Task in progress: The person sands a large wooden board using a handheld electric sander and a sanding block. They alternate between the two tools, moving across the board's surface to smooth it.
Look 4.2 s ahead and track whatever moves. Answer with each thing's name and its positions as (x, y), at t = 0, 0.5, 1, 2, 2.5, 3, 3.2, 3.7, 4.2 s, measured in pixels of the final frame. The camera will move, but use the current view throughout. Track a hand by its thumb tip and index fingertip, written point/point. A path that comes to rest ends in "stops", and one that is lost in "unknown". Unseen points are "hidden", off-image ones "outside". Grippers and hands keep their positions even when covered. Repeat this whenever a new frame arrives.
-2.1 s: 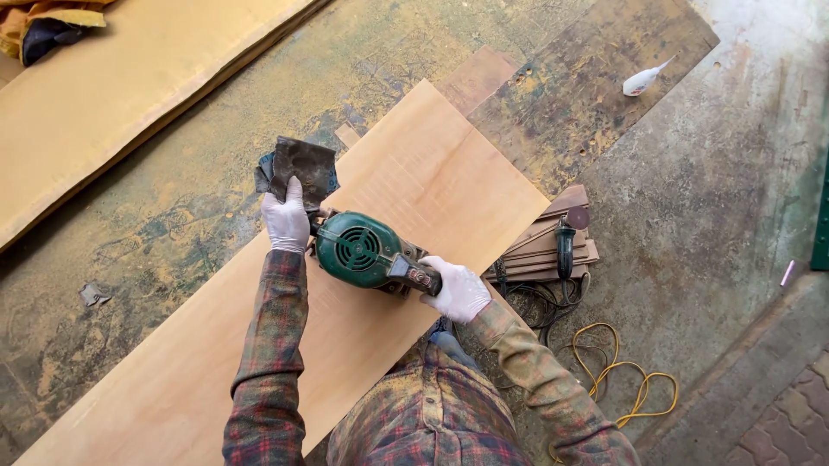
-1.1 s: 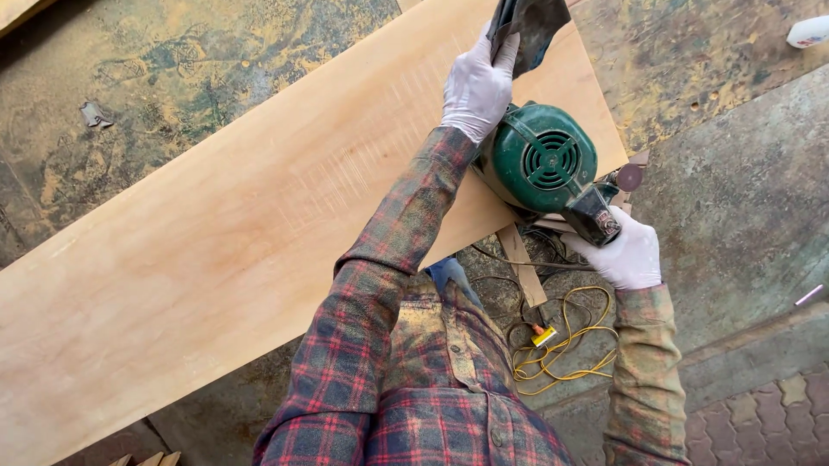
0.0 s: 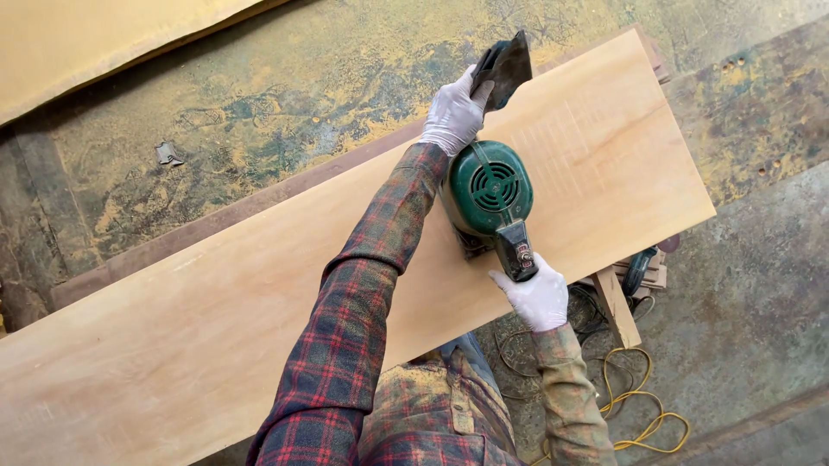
green electric sander: (490, 192) (468, 161) (480, 136) (351, 193) (298, 221) (283, 238) (296, 231) (350, 202) (410, 169)
bunch of worn sandpaper sheets: (503, 69) (441, 48) (384, 89) (244, 158) (193, 187) (178, 211) (195, 204) (250, 171) (316, 122)
left hand: (491, 82)/(486, 68) (434, 59)/(426, 42) (381, 109)/(382, 111) (244, 175)/(248, 170) (194, 201)/(210, 204) (183, 223)/(189, 221) (198, 216)/(204, 215) (251, 184)/(268, 193) (313, 142)/(310, 140)
right hand: (490, 274)/(514, 263) (508, 232)/(530, 212) (550, 127)/(558, 114) (425, 175)/(435, 156) (374, 205)/(373, 185) (373, 202)/(371, 196) (384, 190)/(387, 187) (435, 167)/(439, 160) (491, 152)/(497, 138)

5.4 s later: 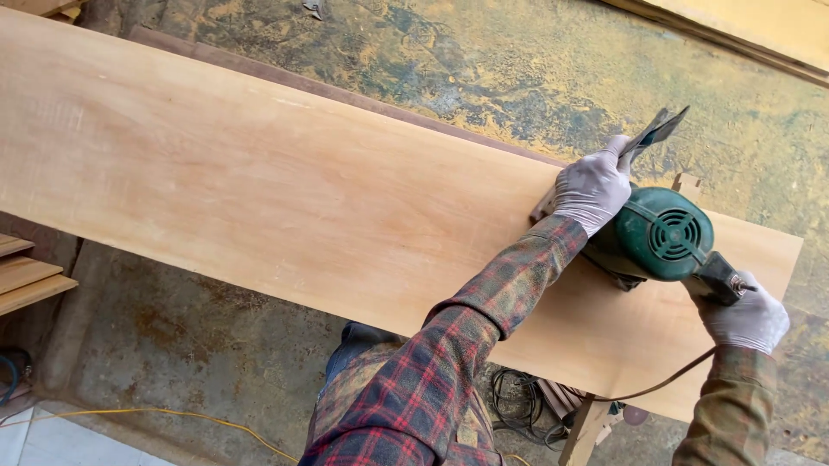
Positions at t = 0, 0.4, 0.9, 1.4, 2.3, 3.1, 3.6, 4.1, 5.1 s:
green electric sander: (661, 236) (579, 211) (490, 175) (371, 116) (374, 131) (514, 188) (593, 220) (640, 236) (529, 204)
bunch of worn sandpaper sheets: (652, 135) (563, 109) (458, 66) outside (338, 28) (493, 92) (579, 136) (621, 164) (509, 123)
left hand: (631, 150)/(629, 147) (545, 124)/(544, 119) (443, 80)/(444, 80) (315, 14)/(318, 10) (332, 41)/(334, 39) (482, 102)/(476, 89) (558, 150)/(556, 142) (592, 186)/(596, 169) (487, 134)/(489, 124)
right hand: (683, 280)/(719, 285) (608, 257)/(642, 261) (521, 237)/(559, 224) (407, 184)/(440, 167) (455, 188)/(460, 184) (584, 237)/(598, 237) (657, 260)/(677, 258) (695, 266)/(718, 261) (575, 242)/(606, 239)

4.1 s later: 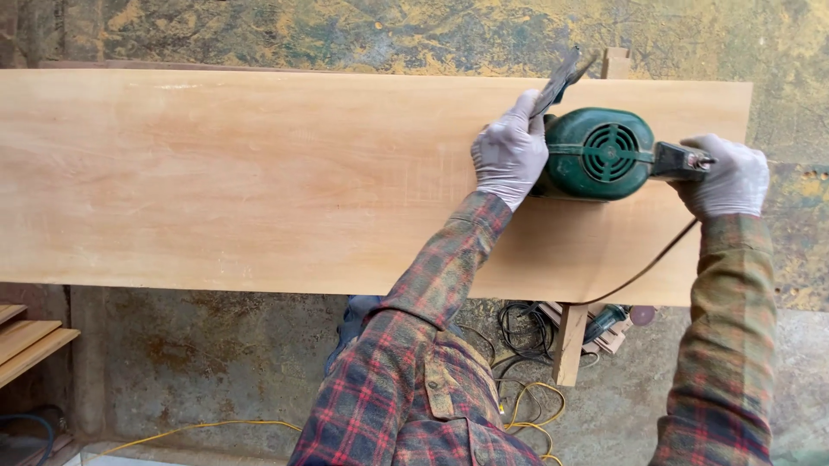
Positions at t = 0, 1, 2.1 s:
green electric sander: (600, 154) (480, 147) (302, 121)
bunch of worn sandpaper sheets: (561, 82) (434, 64) (235, 43)
left hand: (537, 113)/(537, 93) (415, 81)/(415, 70) (221, 62)/(220, 54)
right hand: (665, 173)/(686, 163) (537, 177)/(568, 166) (387, 143)/(402, 125)

